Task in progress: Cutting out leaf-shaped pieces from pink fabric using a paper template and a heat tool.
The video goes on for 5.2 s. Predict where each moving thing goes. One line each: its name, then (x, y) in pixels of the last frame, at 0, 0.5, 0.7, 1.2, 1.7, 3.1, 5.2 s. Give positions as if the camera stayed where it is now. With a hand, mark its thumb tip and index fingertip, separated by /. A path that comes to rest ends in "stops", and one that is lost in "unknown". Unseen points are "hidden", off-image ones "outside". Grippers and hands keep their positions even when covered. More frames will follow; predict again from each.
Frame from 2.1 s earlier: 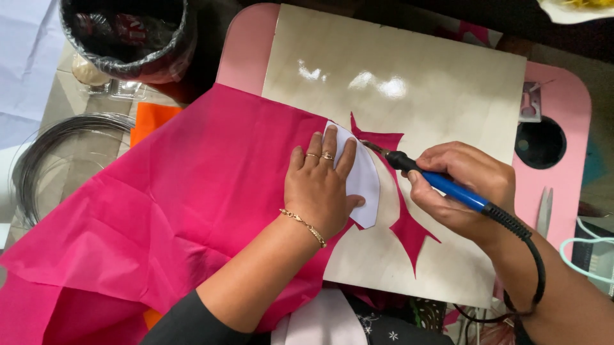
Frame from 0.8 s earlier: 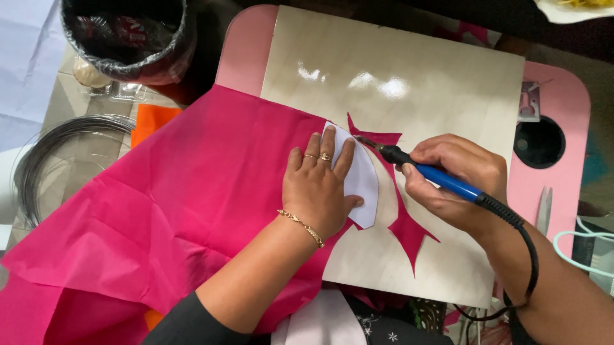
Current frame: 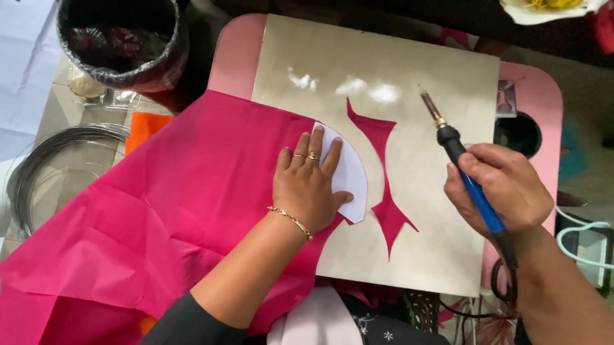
blue soldering iron: (468, 175) (478, 210) (451, 220) (491, 182) (523, 135) (503, 131) (503, 131)
right hand: (448, 165)/(462, 159) (464, 196)/(476, 199) (437, 209)/(449, 207) (492, 169)/(486, 161) (527, 134)/(520, 129) (340, 183)/(339, 171) (332, 172)/(338, 163)

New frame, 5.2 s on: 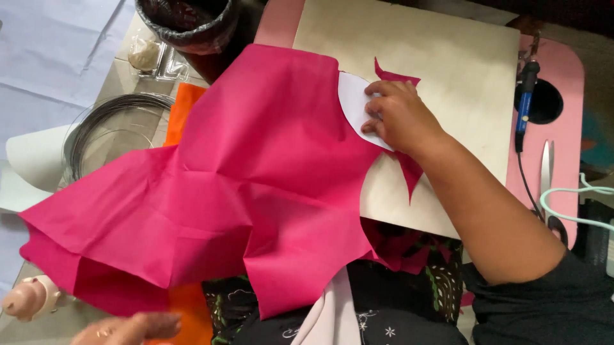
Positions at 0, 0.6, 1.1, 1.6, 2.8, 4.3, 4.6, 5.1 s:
blue soldering iron: (526, 98) (526, 98) (526, 98) (526, 98) (526, 98) (558, 112) (509, 177) (409, 159)
large pink fabric sheet: (221, 192) (216, 189) (199, 173) stops
pointed pink fabric scrap: (408, 165) (408, 165) (408, 165) (424, 138) (427, 118) stops
right hand: (363, 124)/(369, 117) (367, 127)/(370, 118) (370, 126)/(369, 114) (419, 161)/(435, 120) (424, 151)/(415, 141) (545, 112)/(559, 106) (489, 162)/(510, 162) (388, 138)/(399, 140)

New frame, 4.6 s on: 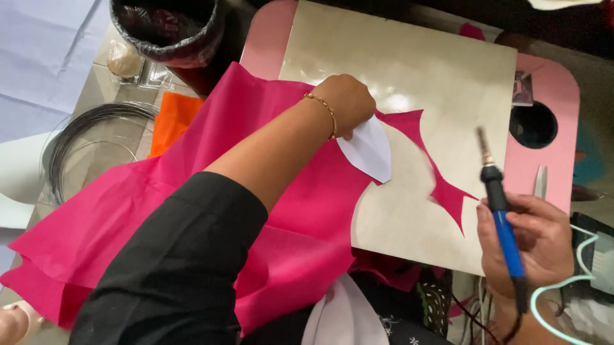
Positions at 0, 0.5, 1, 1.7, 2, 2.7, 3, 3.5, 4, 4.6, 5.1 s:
blue soldering iron: (500, 215) (396, 203) (383, 159) (375, 154) (372, 152) (374, 149) (374, 149) (382, 147) (385, 143) (388, 148) (392, 153)
left hand: (344, 131)/(345, 120) (343, 131)/(345, 117) (341, 126)/(350, 116) (340, 122)/(352, 116) (341, 125)/(353, 117) (340, 124)/(354, 118) (341, 126)/(353, 118) (337, 136)/(349, 118) (337, 141)/(350, 119) (335, 140)/(349, 120) (340, 149)/(350, 120)
right hand: (479, 202)/(501, 202) (376, 186)/(388, 189) (361, 145)/(372, 153) (350, 139)/(360, 147) (349, 137)/(355, 145) (350, 136)/(352, 142) (351, 137)/(352, 143) (356, 138)/(358, 144) (361, 137)/(363, 143) (362, 144)/(366, 151) (368, 149)/(370, 152)

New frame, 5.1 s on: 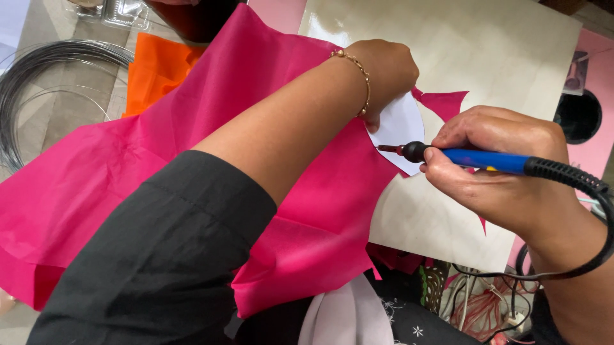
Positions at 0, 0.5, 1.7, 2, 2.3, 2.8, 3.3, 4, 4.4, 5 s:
blue soldering iron: (460, 157) (466, 162) (483, 177) (489, 180) (491, 181) (494, 183) (498, 185) (505, 188) (508, 191) (514, 195)
left hand: (368, 129)/(381, 95) (369, 132)/(386, 99) (376, 142)/(388, 106) (378, 142)/(387, 107) (384, 148)/(390, 106) (379, 135)/(388, 115) (384, 152)/(392, 108) (377, 146)/(392, 109) (389, 159)/(394, 107) (388, 157)/(392, 108)
right hand: (433, 151)/(438, 156) (435, 158)/(447, 160) (452, 172)/(463, 179) (456, 174)/(469, 182) (455, 175)/(470, 182) (460, 178)/(473, 183) (465, 179)/(476, 184) (472, 182)/(483, 185) (475, 186)/(485, 187) (482, 189)/(491, 193)

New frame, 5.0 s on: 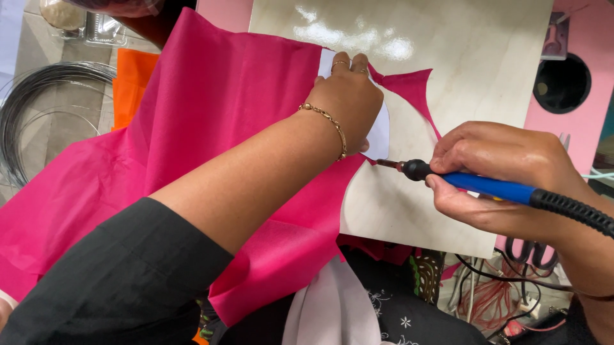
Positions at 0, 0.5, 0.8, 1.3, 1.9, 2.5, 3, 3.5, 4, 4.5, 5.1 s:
blue soldering iron: (464, 181) (472, 185) (478, 188) (550, 189) (575, 57) (400, 19) (351, 33) (348, 36) (345, 36) (344, 32) (343, 26)
left hand: (362, 150)/(362, 100) (362, 151)/(363, 99) (361, 150)/(363, 99) (358, 144)/(355, 109) (405, 137)/(383, 124) (419, 153)/(378, 122) (418, 159)/(379, 122) (418, 160)/(380, 122) (418, 161)/(378, 122) (418, 160)/(380, 124) (418, 157)/(375, 112)
right hand: (433, 177)/(441, 180) (439, 179)/(449, 184) (444, 185)/(453, 188) (512, 180)/(508, 188) (517, 37)/(560, 29) (358, 44)/(373, 31) (324, 58)/(328, 53) (323, 62)/(326, 56) (320, 60)/(323, 53) (319, 56)/(321, 50) (321, 52)/(321, 44)

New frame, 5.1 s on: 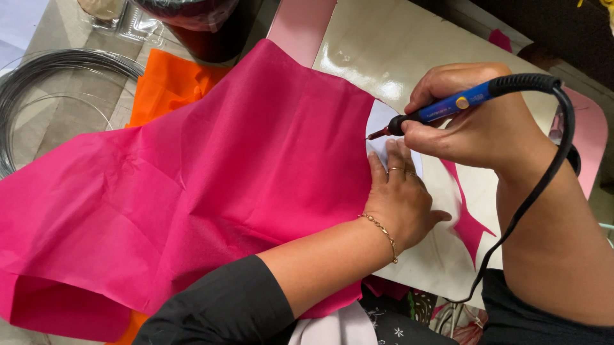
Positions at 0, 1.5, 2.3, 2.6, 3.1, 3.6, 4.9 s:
blue soldering iron: (439, 109) (443, 93) (444, 84) (445, 79) (446, 73) (446, 67) (570, 90)
left hand: (449, 215)/(412, 167) (453, 200)/(406, 141) (455, 195)/(404, 137) (454, 194)/(404, 137) (454, 194)/(404, 136) (453, 194)/(404, 136) (449, 190)/(403, 135)
right hand: (411, 124)/(415, 118) (419, 103)/(416, 99) (419, 93)/(417, 89) (422, 88)/(419, 86) (424, 82)/(420, 78) (424, 80)/(421, 74) (530, 68)/(549, 66)

